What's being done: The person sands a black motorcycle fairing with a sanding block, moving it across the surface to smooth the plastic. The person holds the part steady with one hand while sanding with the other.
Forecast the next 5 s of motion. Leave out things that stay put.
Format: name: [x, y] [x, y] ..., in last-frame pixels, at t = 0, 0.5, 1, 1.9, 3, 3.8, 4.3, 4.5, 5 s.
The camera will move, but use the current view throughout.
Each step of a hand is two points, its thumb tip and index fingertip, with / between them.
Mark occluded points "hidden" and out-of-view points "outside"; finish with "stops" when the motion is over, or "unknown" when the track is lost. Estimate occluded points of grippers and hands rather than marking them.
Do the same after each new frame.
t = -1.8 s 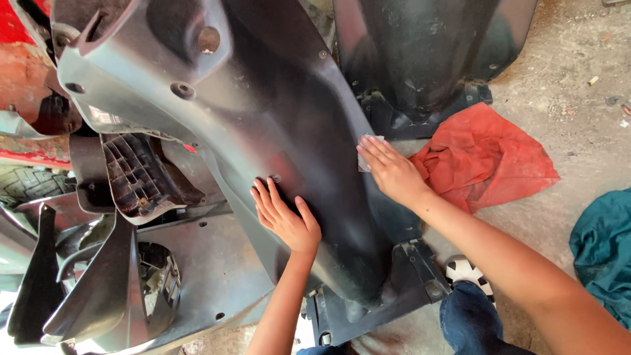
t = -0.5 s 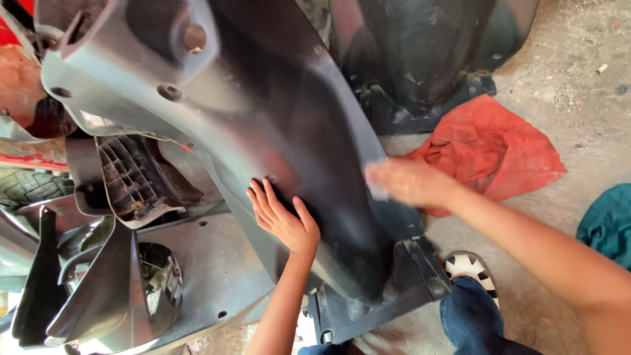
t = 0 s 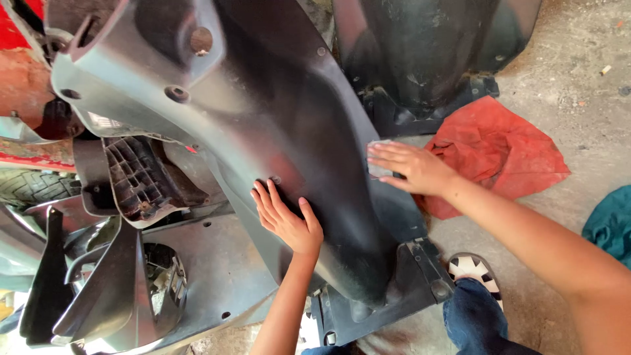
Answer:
small gray sanding pad: [380, 159] [377, 166] [380, 181] [386, 192] [369, 142] [359, 126] [354, 109] [364, 135] [356, 111]
right hand: [382, 183]/[367, 160] [381, 183]/[366, 169] [384, 196]/[370, 174] [394, 205]/[377, 189] [374, 163]/[360, 144] [362, 146]/[349, 121] [357, 130]/[345, 108] [370, 156]/[356, 135] [358, 133]/[347, 113]

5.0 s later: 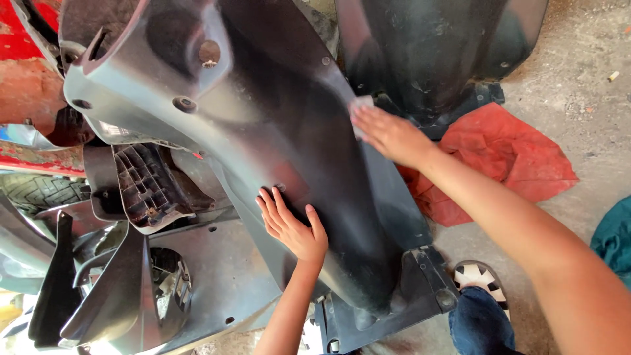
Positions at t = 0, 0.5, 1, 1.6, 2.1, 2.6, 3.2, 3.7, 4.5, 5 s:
small gray sanding pad: [362, 116] [365, 124] [394, 208] [390, 211] [400, 182] [377, 153] [389, 181] [383, 183] [381, 148] [379, 145]
left hand: [307, 205]/[271, 190] [309, 204]/[272, 190] [308, 204]/[273, 189] [309, 203]/[273, 189] [308, 204]/[272, 189] [307, 204]/[272, 190] [263, 137]/[211, 113] [262, 91]/[216, 61] [269, 91]/[218, 67] [326, 195]/[302, 169]
right hand: [364, 139]/[353, 119] [369, 146]/[355, 126] [405, 238]/[388, 213] [406, 227]/[386, 215] [402, 204]/[389, 186] [377, 179]/[365, 160] [391, 204]/[378, 191] [383, 203]/[378, 176] [375, 158]/[368, 138] [382, 177]/[378, 150]

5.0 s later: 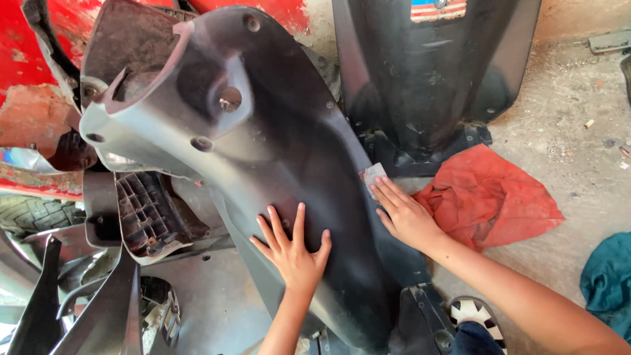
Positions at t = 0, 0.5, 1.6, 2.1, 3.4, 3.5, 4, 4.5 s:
small gray sanding pad: [375, 180] [343, 122] [350, 132] [364, 154] [333, 142] [332, 141] [335, 129] [326, 127]
left hand: [325, 229]/[302, 204] [339, 233]/[307, 205] stops
right hand: [379, 211]/[374, 185] [347, 144]/[341, 125] [359, 161]/[347, 135] [364, 169]/[363, 152] [340, 152]/[332, 138] [345, 156]/[333, 137] [341, 147]/[327, 129] [336, 142]/[319, 128]

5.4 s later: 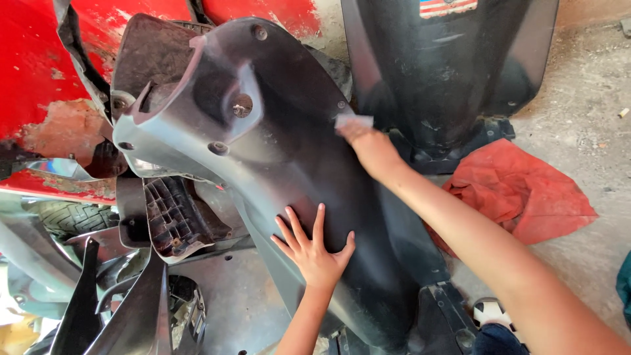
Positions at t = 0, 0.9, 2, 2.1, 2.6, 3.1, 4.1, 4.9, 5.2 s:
small gray sanding pad: [353, 124] [346, 126] [341, 132] [339, 145] [365, 133] [340, 141] [343, 147] [346, 149] [351, 151]
right hand: [356, 140]/[341, 127] [351, 141]/[336, 126] [346, 145]/[332, 133] [351, 161]/[330, 143] [366, 150]/[358, 129] [345, 158]/[334, 136] [347, 167]/[334, 144] [349, 169]/[339, 145] [359, 169]/[349, 147]

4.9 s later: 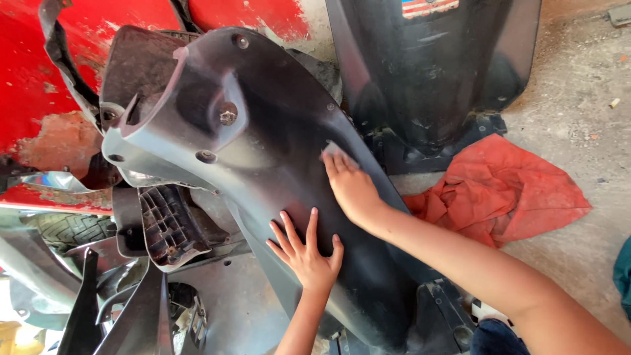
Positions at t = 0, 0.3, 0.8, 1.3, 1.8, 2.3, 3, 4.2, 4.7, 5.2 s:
small gray sanding pad: [336, 155] [342, 156] [359, 171] [380, 174] [372, 190] [376, 201] [373, 222] [379, 162] [387, 181] [398, 217]
right hand: [341, 175]/[329, 151] [351, 174]/[340, 152] [365, 189]/[360, 165] [375, 194]/[368, 171] [377, 211]/[369, 185] [390, 221]/[375, 202] [377, 240]/[371, 221] [385, 184]/[368, 163] [396, 199]/[376, 180] [407, 230]/[389, 215]

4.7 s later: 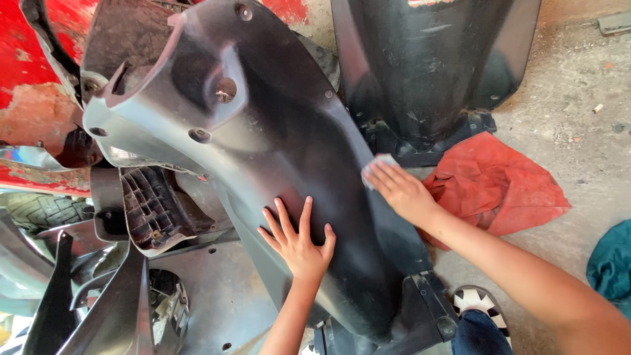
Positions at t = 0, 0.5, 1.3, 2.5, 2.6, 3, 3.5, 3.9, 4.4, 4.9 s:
small gray sanding pad: [379, 171] [388, 206] [390, 205] [403, 206] [397, 192] [393, 218] [390, 209] [403, 221] [407, 229] [405, 247]
left hand: [327, 223]/[308, 197] [325, 221]/[306, 197] [337, 225]/[315, 202] [335, 229]/[317, 206] stops
right hand: [386, 189]/[368, 169] [396, 220]/[379, 204] [388, 225]/[379, 207] [397, 224]/[389, 203] [388, 208]/[383, 193] [398, 232]/[382, 221] [389, 224]/[377, 208] [406, 234]/[393, 223] [416, 240]/[398, 237] [422, 257]/[400, 252]

